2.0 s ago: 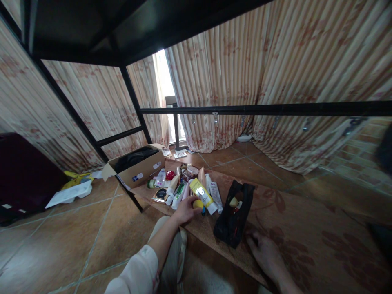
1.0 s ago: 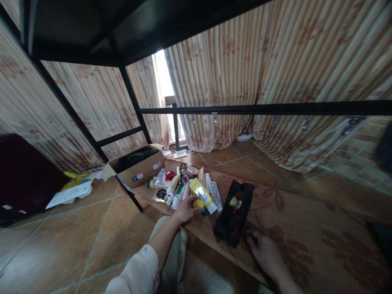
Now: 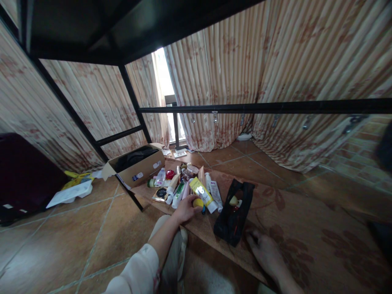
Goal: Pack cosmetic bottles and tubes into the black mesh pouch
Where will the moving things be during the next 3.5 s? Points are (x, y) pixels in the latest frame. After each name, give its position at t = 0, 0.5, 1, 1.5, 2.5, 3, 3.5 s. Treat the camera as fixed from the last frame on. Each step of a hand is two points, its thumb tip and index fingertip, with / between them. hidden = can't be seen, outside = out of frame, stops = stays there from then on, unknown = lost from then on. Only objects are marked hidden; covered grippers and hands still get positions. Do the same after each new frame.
small jar with yellow lid: (198, 203) (198, 204) (198, 205) (198, 203) (219, 193) (235, 190) (233, 198)
left hand: (201, 209)/(201, 199) (201, 210)/(201, 199) (202, 212)/(201, 200) (202, 211)/(201, 200) (224, 195)/(225, 194) (241, 197)/(237, 195) (240, 199)/(237, 199)

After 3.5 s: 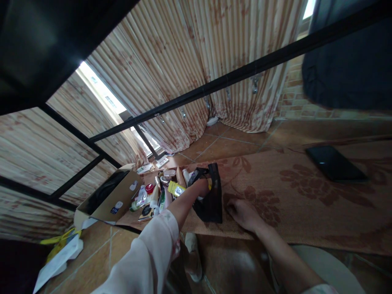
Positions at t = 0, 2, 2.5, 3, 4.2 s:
small jar with yellow lid: (209, 184) (207, 194) (208, 189) (210, 183) (211, 185)

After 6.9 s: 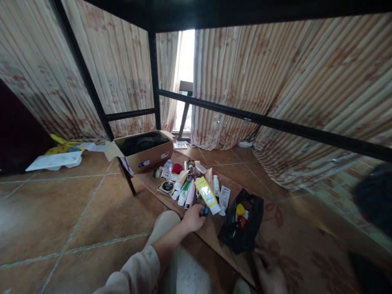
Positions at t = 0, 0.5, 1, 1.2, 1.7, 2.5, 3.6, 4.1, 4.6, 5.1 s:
yellow tube with white cap: (207, 195) (207, 195) (207, 193) (208, 194) (210, 185) (239, 189) (240, 192) (240, 197) (238, 200) (235, 195)
left hand: (203, 220)/(205, 214) (206, 219)/(206, 213) (211, 200)/(207, 204) (212, 201)/(209, 203) (211, 191)/(213, 191) (230, 179)/(249, 193) (244, 198)/(246, 193) (246, 199)/(247, 198) (237, 195)/(239, 199) (237, 197)/(238, 198)
right hand: (254, 255)/(251, 253) (264, 281)/(260, 277) (277, 266)/(276, 260) (273, 258)/(278, 253) (274, 257)/(279, 253) (274, 256)/(277, 251) (275, 257)/(278, 253) stops

